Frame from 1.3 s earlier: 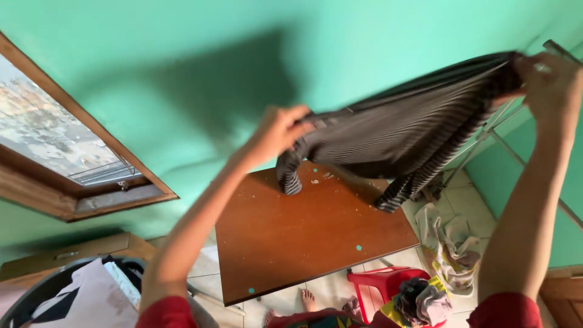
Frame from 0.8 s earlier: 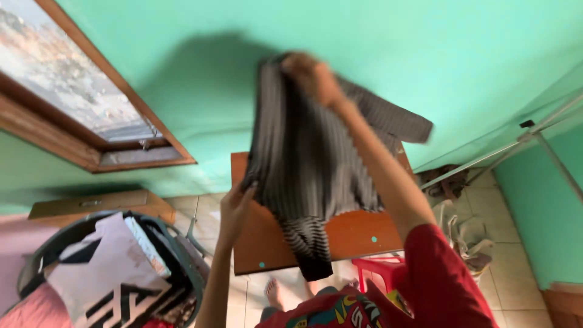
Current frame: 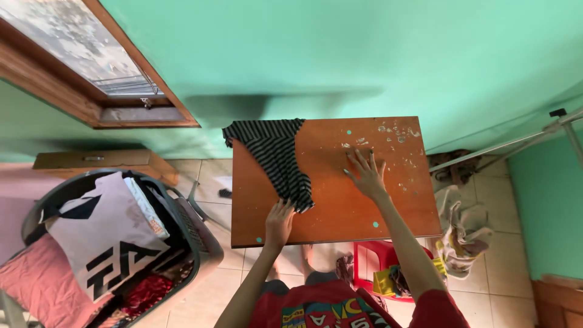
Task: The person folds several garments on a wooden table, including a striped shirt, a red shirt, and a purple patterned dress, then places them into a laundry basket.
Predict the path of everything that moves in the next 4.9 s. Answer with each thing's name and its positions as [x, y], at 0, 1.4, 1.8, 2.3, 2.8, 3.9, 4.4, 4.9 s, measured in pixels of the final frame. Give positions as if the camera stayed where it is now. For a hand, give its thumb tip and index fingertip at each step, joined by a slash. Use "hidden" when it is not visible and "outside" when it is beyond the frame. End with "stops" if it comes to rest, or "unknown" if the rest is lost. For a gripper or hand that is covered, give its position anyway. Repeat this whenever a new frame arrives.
black and grey striped shirt: [271, 153] [337, 202] [350, 185] [347, 152] [350, 89] [325, 189] [337, 195] [325, 188]
left hand: [292, 211]/[293, 204] [265, 241]/[255, 243] [289, 174]/[299, 169] [267, 114]/[265, 118] [222, 57]/[225, 53] [252, 234]/[247, 231] [261, 227]/[253, 231] [261, 221]/[253, 224]
right hand: [345, 173]/[350, 153] [404, 252]/[401, 237] [421, 208]/[421, 205] [464, 161]/[457, 149] [513, 107]/[510, 106] [417, 197]/[419, 187] [262, 130]/[276, 127] [387, 153]/[376, 144]

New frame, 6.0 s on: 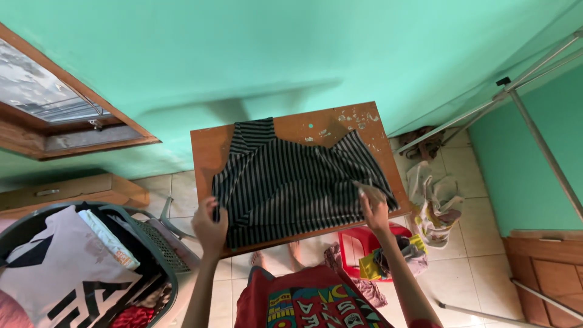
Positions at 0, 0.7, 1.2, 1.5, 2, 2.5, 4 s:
black and grey striped shirt: [296, 187] [301, 184] [296, 197] [292, 201] [297, 194] [318, 194] [312, 199]
left hand: [223, 205]/[216, 197] [230, 147]/[228, 141] [242, 201]/[235, 194] [244, 201]/[237, 197] [246, 201]/[243, 195] [246, 191]/[243, 189] [239, 189]/[236, 174]
right hand: [367, 187]/[366, 182] [383, 147]/[381, 141] [329, 141]/[330, 137] [237, 122]/[248, 113] [270, 101]/[267, 86] [382, 192]/[389, 180] [373, 187]/[388, 167]

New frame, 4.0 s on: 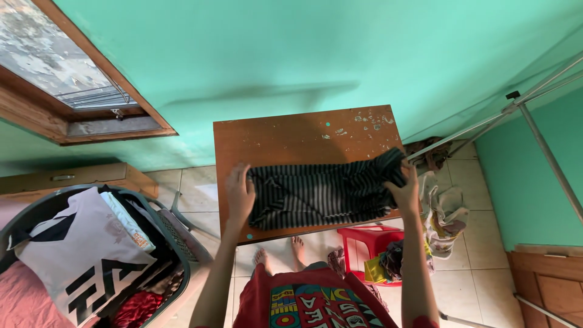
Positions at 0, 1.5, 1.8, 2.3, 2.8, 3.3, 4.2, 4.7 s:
black and grey striped shirt: [323, 193] [283, 192] [230, 246] [109, 275] [65, 273] [77, 259] stops
left hand: [252, 181]/[250, 167] [236, 200]/[259, 190] [210, 270]/[214, 257] [90, 311]/[95, 297] [101, 296]/[79, 288] [127, 282]/[112, 275] [302, 317]/[309, 284] outside
right hand: [383, 184]/[397, 166] [269, 248]/[264, 237] [262, 223]/[257, 225] [130, 255]/[131, 235] [97, 283]/[88, 268] [107, 286]/[97, 276] [313, 317]/[331, 310] outside

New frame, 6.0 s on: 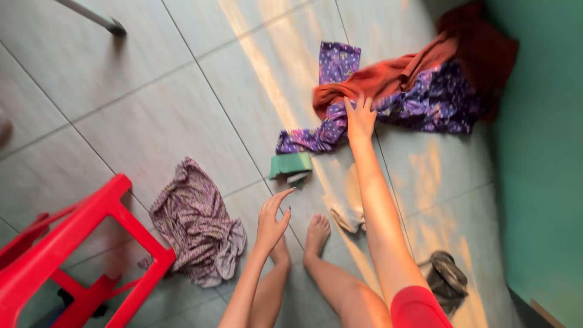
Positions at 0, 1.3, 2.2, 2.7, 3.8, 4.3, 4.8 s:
rust-red shirt: [401, 75] hidden hidden hidden outside outside outside
left hand: [287, 212]/[289, 191] outside unknown

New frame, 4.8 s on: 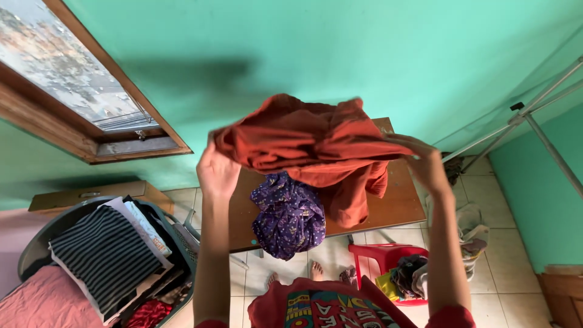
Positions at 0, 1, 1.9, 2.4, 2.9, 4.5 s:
rust-red shirt: [314, 150] [331, 161] [317, 173] [328, 129] [308, 164] [315, 167]
left hand: [213, 144]/[224, 131] [266, 130]/[264, 133] [312, 163]/[313, 149] [232, 125]/[230, 128] [311, 173]/[308, 165] [331, 174]/[329, 167]
right hand: [397, 157]/[392, 140] [437, 153]/[432, 145] [327, 165]/[334, 154] [430, 140]/[427, 141] [336, 172]/[342, 169] [371, 173]/[369, 164]

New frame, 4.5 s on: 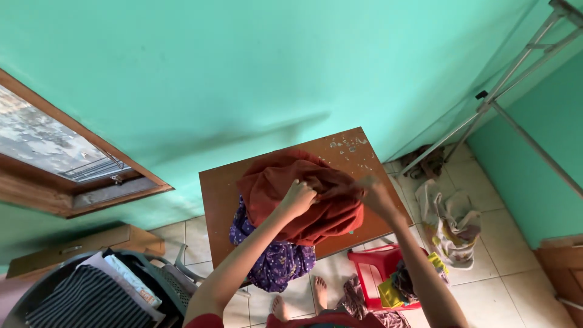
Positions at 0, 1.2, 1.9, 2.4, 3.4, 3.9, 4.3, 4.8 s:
rust-red shirt: [301, 196] [299, 184] [312, 171] [313, 179] [305, 181] [312, 195] [325, 166] [303, 179]
left hand: [318, 200]/[315, 193] [284, 136]/[287, 137] [254, 133]/[258, 130] [303, 134]/[287, 115] [297, 148]/[298, 121] [290, 164]/[294, 147] [267, 148]/[269, 127] [227, 171]/[225, 157]
right hand: [358, 195]/[354, 186] [327, 165]/[319, 162] [377, 136]/[373, 131] [338, 167]/[345, 160] [324, 194]/[320, 189] [325, 200]/[321, 195] [381, 143]/[373, 142] [465, 146]/[465, 139]

